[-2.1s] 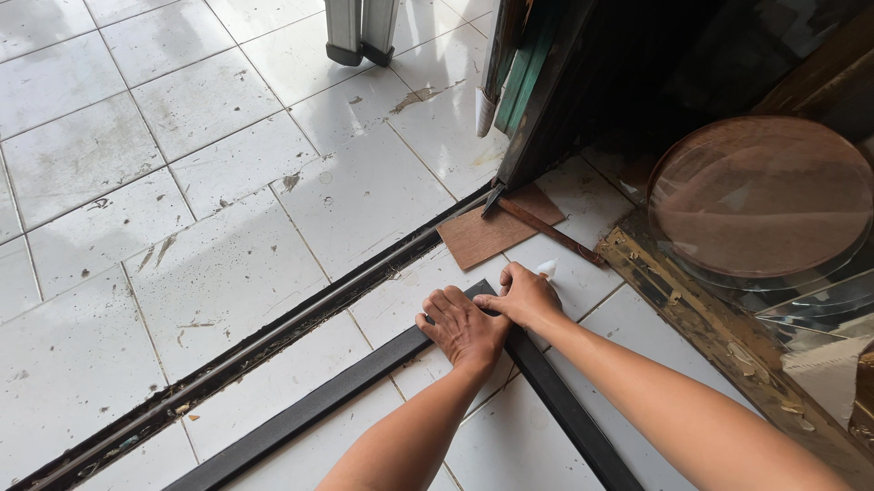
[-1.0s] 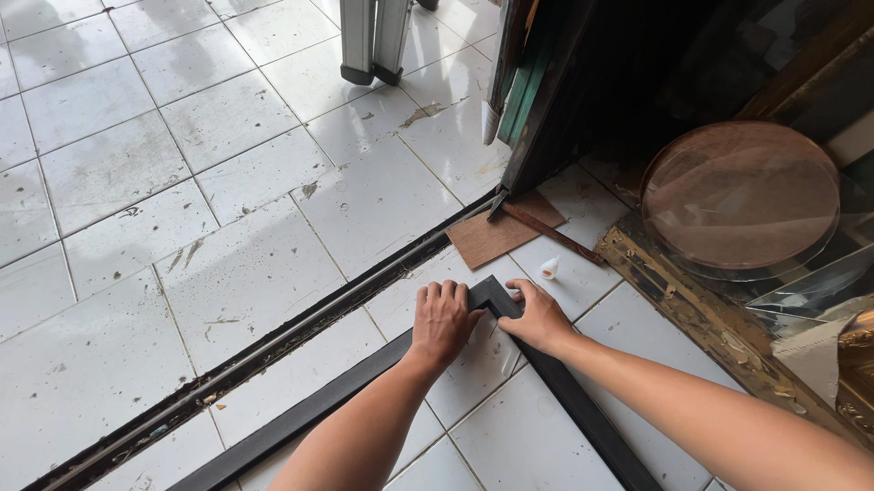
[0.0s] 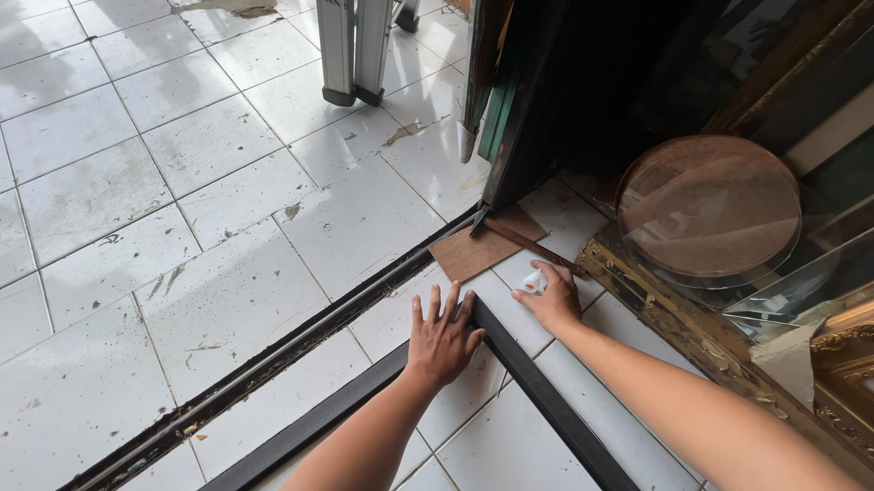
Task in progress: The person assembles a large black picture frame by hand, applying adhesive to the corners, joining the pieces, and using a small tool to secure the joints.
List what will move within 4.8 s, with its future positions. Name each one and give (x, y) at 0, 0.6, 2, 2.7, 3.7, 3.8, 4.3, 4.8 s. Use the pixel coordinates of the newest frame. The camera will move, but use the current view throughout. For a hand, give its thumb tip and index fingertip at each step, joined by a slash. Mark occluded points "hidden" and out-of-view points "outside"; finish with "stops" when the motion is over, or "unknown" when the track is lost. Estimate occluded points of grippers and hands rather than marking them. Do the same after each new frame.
small white glue bottle: (534, 281) (556, 304) (459, 246) (617, 327) outside outside hidden hidden
large black picture frame: (477, 311) outside stops
left hand: (484, 329)/(472, 295) (480, 328)/(470, 324) (465, 259)/(470, 255) (613, 338)/(615, 340) outside outside outside unknown
right hand: (517, 293)/(534, 264) (544, 316)/(549, 305) (526, 287)/(523, 283) (673, 399)/(665, 392) unknown

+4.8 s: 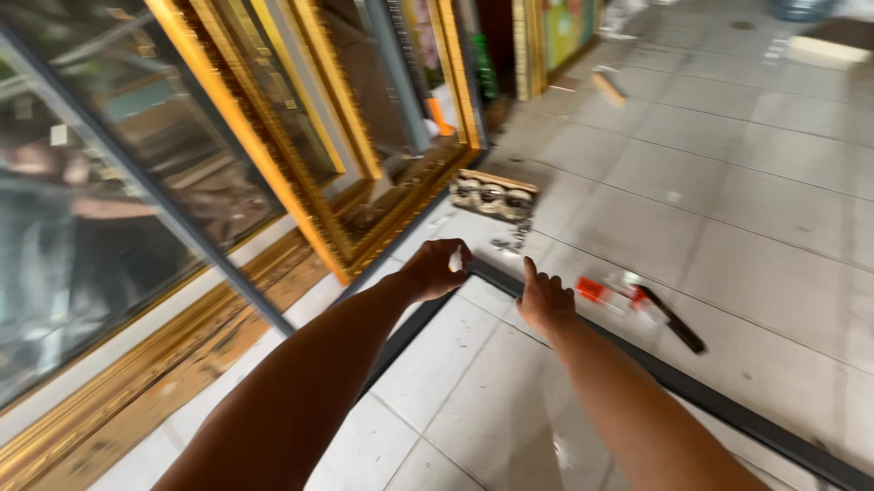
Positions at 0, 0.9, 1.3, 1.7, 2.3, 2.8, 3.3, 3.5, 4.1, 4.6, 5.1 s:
small white glue bottle: (456, 259) (650, 327) (542, 290) (453, 261) (454, 249) (504, 221) (552, 223) (556, 232) (544, 216) (558, 216) (554, 215)
left hand: (461, 276)/(467, 265) (633, 343)/(653, 336) (541, 303)/(562, 293) (448, 275)/(457, 263) (460, 256)/(460, 249) (508, 233)/(507, 227) (553, 240)/(553, 227) (557, 249)/(556, 232) (547, 230)/(536, 208) (534, 231)/(535, 224) (502, 227)/(502, 217)
right hand: (522, 301)/(531, 263) (752, 454)/(751, 405) (635, 313)/(634, 266) (507, 288)/(492, 248) (502, 270)/(496, 238) (525, 255)/(523, 231) (576, 248)/(570, 228) (572, 231)/(570, 219) (544, 226)/(540, 222) (557, 223)/(563, 216) (555, 226)/(560, 215)

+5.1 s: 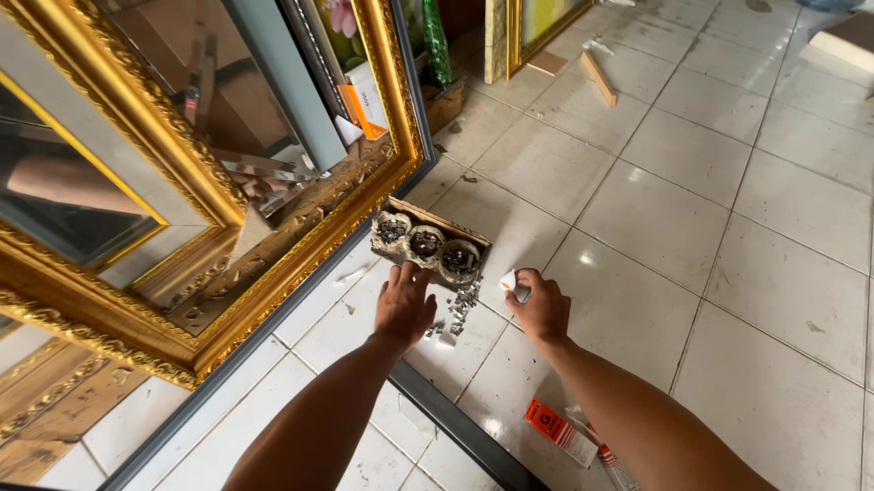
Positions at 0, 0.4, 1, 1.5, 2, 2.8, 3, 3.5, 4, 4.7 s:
large black picture frame: (430, 401) (379, 377) (358, 377) (342, 389) (320, 382) (306, 379) (313, 387) (310, 405) stops
left hand: (432, 301)/(434, 285) (382, 387)/(350, 359) (344, 431)/(333, 383) (345, 430)/(338, 382) (335, 409)/(328, 363) (340, 397)/(324, 360) (342, 400)/(325, 369) (351, 346)/(340, 353) (363, 360)/(381, 330) (405, 344)/(419, 323)
right hand: (510, 294)/(519, 279) (449, 341)/(455, 328) (408, 343)/(421, 360) (377, 301)/(382, 300) (387, 370)/(379, 358) (379, 387)/(370, 368) (418, 374)/(423, 369) (445, 338)/(448, 336) (448, 316)/(442, 314) (446, 328)/(444, 323)

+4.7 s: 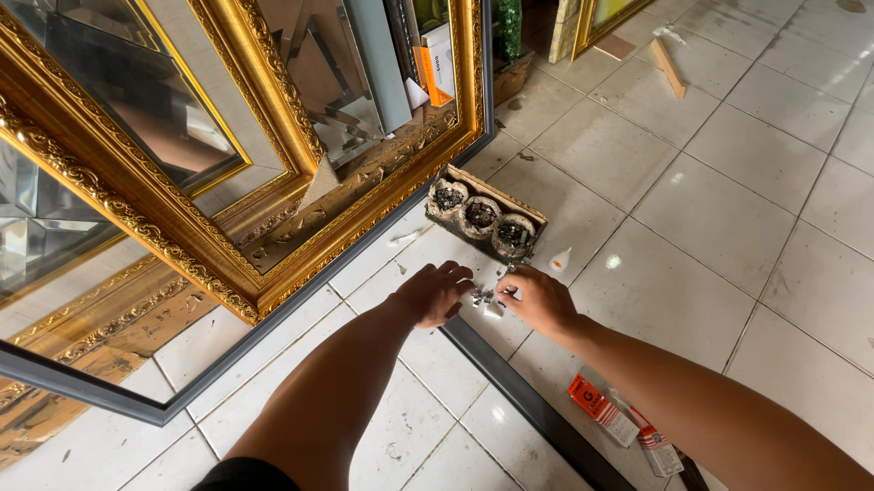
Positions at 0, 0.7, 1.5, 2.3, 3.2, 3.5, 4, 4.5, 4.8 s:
left hand: (459, 307)/(474, 289) (394, 291)/(399, 275) (420, 300)/(425, 299) (428, 297)/(433, 296) (416, 309)/(420, 305) (414, 310)/(420, 308) (504, 324)/(508, 317) (697, 458)/(726, 442) outside/(738, 488)
right hand: (501, 296)/(499, 291) (488, 300)/(487, 297) (498, 287)/(497, 282) (478, 294)/(477, 290) (431, 310)/(421, 278) (430, 312)/(421, 280) (568, 353)/(571, 350) (714, 457)/(710, 432) outside

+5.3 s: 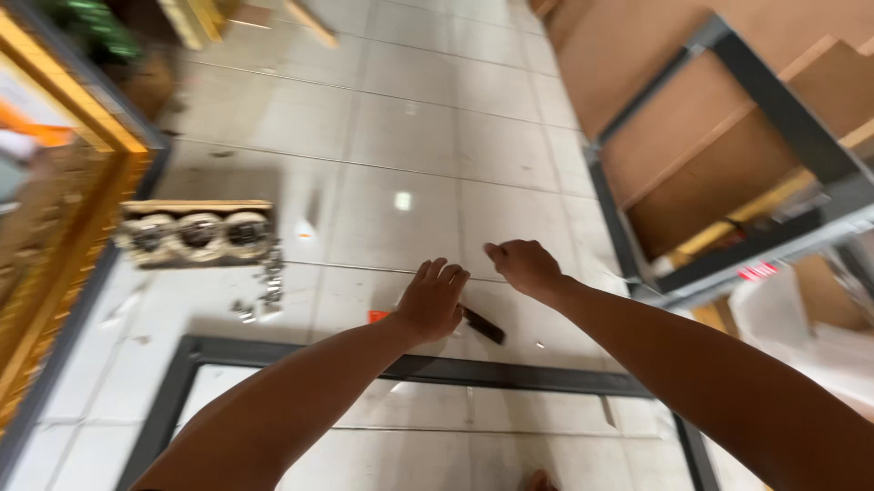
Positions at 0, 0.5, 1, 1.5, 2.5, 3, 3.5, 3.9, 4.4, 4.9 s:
left hand: (459, 310)/(465, 277) (107, 410)/(90, 400) outside unknown
right hand: (490, 245)/(498, 274) (31, 402)/(102, 393) outside unknown

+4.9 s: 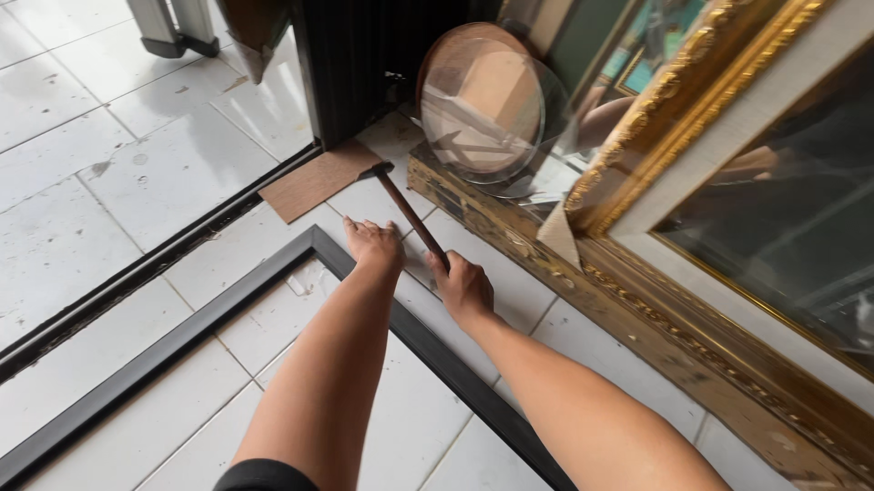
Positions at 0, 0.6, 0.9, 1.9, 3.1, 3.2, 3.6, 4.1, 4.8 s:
small wooden-handled hammer: (411, 218) outside outside outside outside outside outside outside outside
left hand: (399, 244)/(390, 223) outside outside outside outside outside outside outside outside
right hand: (429, 255)/(443, 276) outside outside outside outside outside outside outside outside

